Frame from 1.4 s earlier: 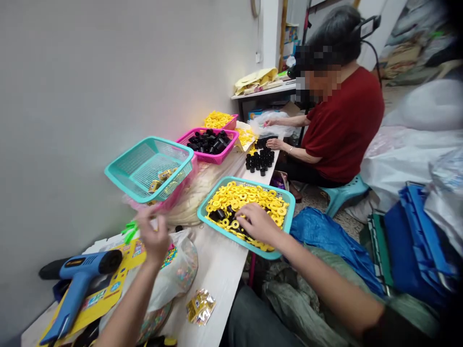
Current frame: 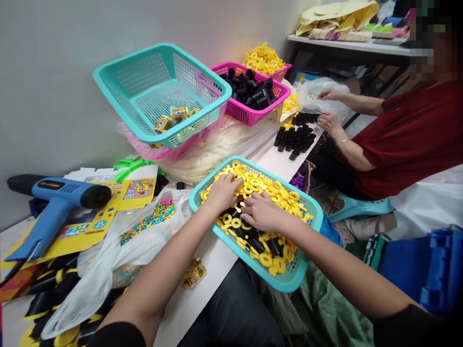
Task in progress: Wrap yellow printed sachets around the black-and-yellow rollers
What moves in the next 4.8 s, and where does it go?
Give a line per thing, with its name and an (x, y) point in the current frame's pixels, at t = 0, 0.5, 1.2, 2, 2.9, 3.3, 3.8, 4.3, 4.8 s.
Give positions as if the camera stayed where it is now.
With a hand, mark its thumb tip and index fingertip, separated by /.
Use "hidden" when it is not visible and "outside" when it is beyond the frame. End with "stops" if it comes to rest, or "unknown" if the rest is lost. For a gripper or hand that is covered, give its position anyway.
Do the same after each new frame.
yellow printed sachet: hidden hidden (239, 192) hidden (227, 197) hidden hidden hidden hidden
left hand: (237, 195)/(243, 183) (233, 188)/(236, 182) (236, 195)/(240, 188) (244, 210)/(245, 215) (223, 199)/(222, 203) (221, 243)/(219, 233) (248, 233)/(257, 217) (250, 246)/(249, 246) (249, 236)/(238, 242)
right hand: (242, 215)/(248, 220) (242, 199)/(241, 199) (250, 201)/(253, 203) (256, 221)/(259, 223) (263, 226)/(259, 226) (262, 210)/(272, 196) (277, 217)/(268, 211) (261, 247)/(257, 236) (261, 233)/(261, 232)

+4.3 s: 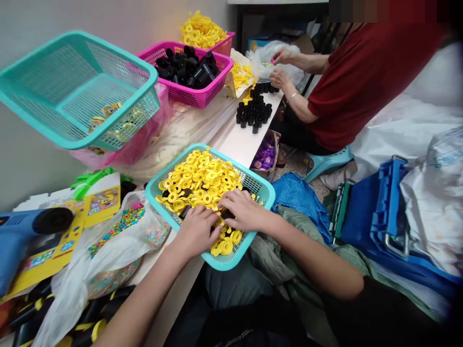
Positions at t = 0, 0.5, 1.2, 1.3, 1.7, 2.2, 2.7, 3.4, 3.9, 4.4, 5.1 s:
yellow printed sachet: hidden hidden hidden hidden hidden (193, 206) (168, 217) hidden hidden hidden hidden
left hand: (216, 222)/(217, 222) (216, 214)/(208, 222) (219, 223)/(216, 215) (219, 223)/(217, 216) (211, 216)/(214, 217) (190, 209)/(192, 208) (173, 223)/(173, 220) (213, 238)/(215, 221) (212, 228)/(213, 226) (206, 234)/(211, 235) (199, 226)/(213, 225)
right hand: (226, 220)/(223, 211) (225, 208)/(226, 208) (220, 209)/(219, 205) (219, 207)/(220, 205) (219, 207)/(218, 206) (219, 204)/(224, 204) (224, 195)/(220, 192) (221, 227)/(217, 216) (226, 214)/(223, 218) (233, 214)/(232, 214) (236, 181)/(234, 184)

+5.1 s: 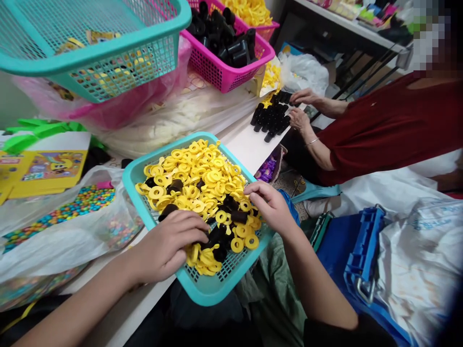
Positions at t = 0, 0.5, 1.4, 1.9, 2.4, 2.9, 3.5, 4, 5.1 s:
left hand: (189, 243)/(206, 244) (200, 210)/(207, 197) (212, 225)/(212, 209) (192, 221)/(194, 204) (220, 223)/(210, 204) (173, 188)/(173, 187) (177, 203)/(183, 212) (174, 188)/(178, 199) (179, 191)/(184, 200)
right hand: (248, 196)/(242, 197) (183, 257)/(192, 222) (216, 195)/(210, 198) (205, 201)/(214, 207) (204, 193)/(208, 200) (186, 172)/(187, 172) (184, 166)/(181, 168) (183, 199)/(184, 204) (201, 157)/(203, 159)

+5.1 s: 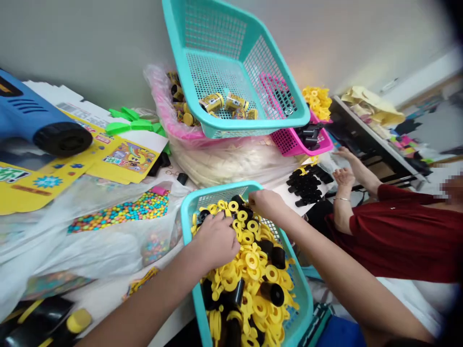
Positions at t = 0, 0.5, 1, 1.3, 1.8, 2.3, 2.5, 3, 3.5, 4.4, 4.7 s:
teal basket of yellow rings and black tubes: (245, 270) (245, 270) (245, 270) (245, 270) (245, 270) (245, 270) (245, 270) (245, 270) (245, 270) (244, 285) (237, 262)
yellow printed sachet: hidden hidden hidden hidden (250, 195) (156, 297) hidden hidden hidden hidden hidden
left hand: (237, 237)/(234, 246) (218, 251)/(212, 239) (194, 261)/(191, 252) (246, 223)/(242, 220) (252, 210)/(244, 209) (169, 292)/(173, 277) (185, 292)/(187, 280) (231, 297)/(222, 297) (227, 290)/(221, 294) (241, 306)/(233, 307) outside/(308, 322)
right hand: (253, 204)/(253, 205) (248, 230)/(239, 214) (244, 200)/(232, 213) (247, 206)/(242, 203) (249, 201)/(252, 202) (232, 232)/(223, 222) (231, 232)/(226, 224) (214, 244)/(214, 242) (217, 228)/(214, 227) (306, 261)/(300, 246) (308, 307)/(289, 294)

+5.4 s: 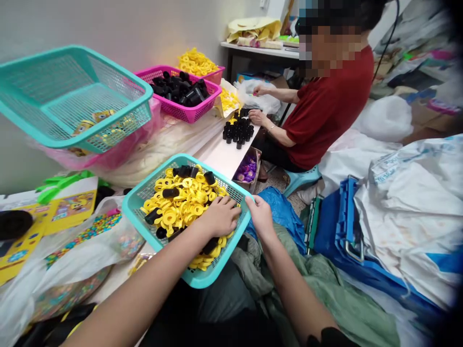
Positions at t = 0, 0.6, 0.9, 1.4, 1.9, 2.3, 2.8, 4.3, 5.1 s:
left hand: (234, 220)/(235, 214) (207, 216)/(208, 217) (211, 245)/(211, 236) (196, 234)/(204, 224) (193, 232)/(199, 221) (190, 231)/(197, 222) (198, 210)/(195, 212) (131, 270)/(134, 260) (185, 287)/(186, 277)
right hand: (246, 197)/(243, 199) (246, 199)/(242, 200) (244, 202)/(240, 202) (213, 227)/(213, 231) (210, 225)/(209, 223) (209, 228)/(211, 225) (202, 210)/(202, 212) (197, 249)/(183, 246) (208, 232)/(204, 239)

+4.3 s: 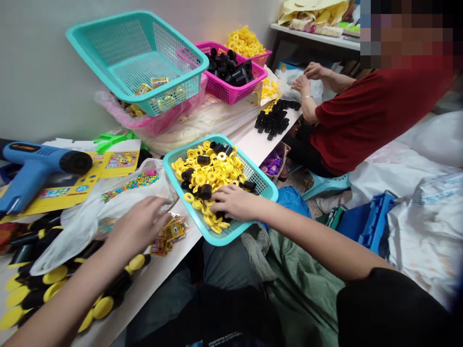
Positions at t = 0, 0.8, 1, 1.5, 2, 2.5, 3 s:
left hand: (174, 218)/(175, 212) (213, 244)/(213, 239) (213, 246)/(215, 240) (216, 235)/(210, 232) (210, 201)/(213, 193) (207, 198)/(210, 195) (206, 198)/(210, 195)
right hand: (225, 218)/(213, 213) (237, 206)/(231, 212) (223, 203)/(218, 206) (219, 202)/(218, 203) (226, 204)/(222, 196) (241, 205)/(232, 204) (227, 213)/(230, 208)

